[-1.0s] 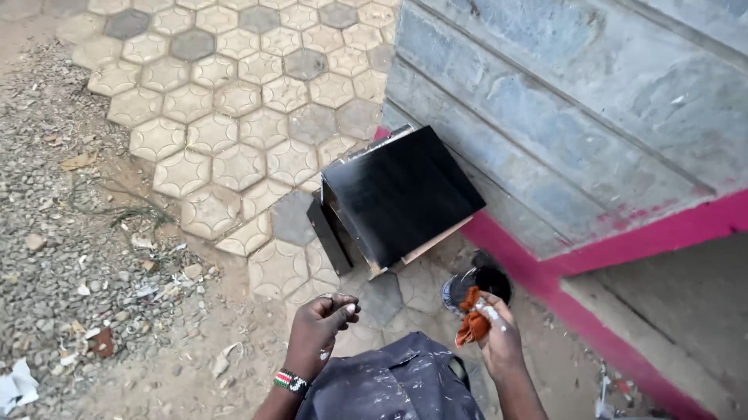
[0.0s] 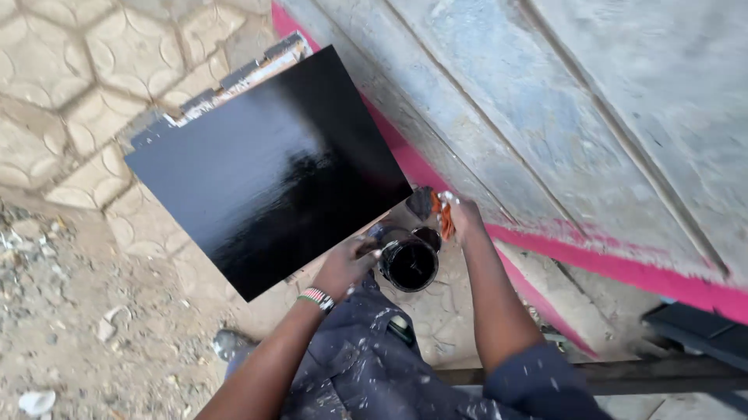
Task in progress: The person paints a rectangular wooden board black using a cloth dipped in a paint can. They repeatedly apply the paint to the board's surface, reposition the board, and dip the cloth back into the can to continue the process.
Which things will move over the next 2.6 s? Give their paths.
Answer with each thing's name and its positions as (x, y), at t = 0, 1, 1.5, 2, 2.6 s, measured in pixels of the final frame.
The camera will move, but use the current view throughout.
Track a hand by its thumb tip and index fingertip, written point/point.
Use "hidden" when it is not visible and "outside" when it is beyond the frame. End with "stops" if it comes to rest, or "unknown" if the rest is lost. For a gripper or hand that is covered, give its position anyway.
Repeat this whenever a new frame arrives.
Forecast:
paint-stained orange cloth: (435, 210) (378, 81) (353, 31) (417, 125) (398, 121)
glossy black rectangular wooden board: (269, 169) (269, 169) (269, 169) (269, 169) (285, 179)
left hand: (382, 252)/(379, 243) (340, 179)/(343, 179) (295, 179)/(302, 179) (183, 245)/(205, 254) (174, 232)/(203, 237)
right hand: (442, 193)/(438, 203) (369, 68)/(373, 75) (358, 8)/(352, 12) (413, 120)/(410, 123) (392, 111)/(390, 118)

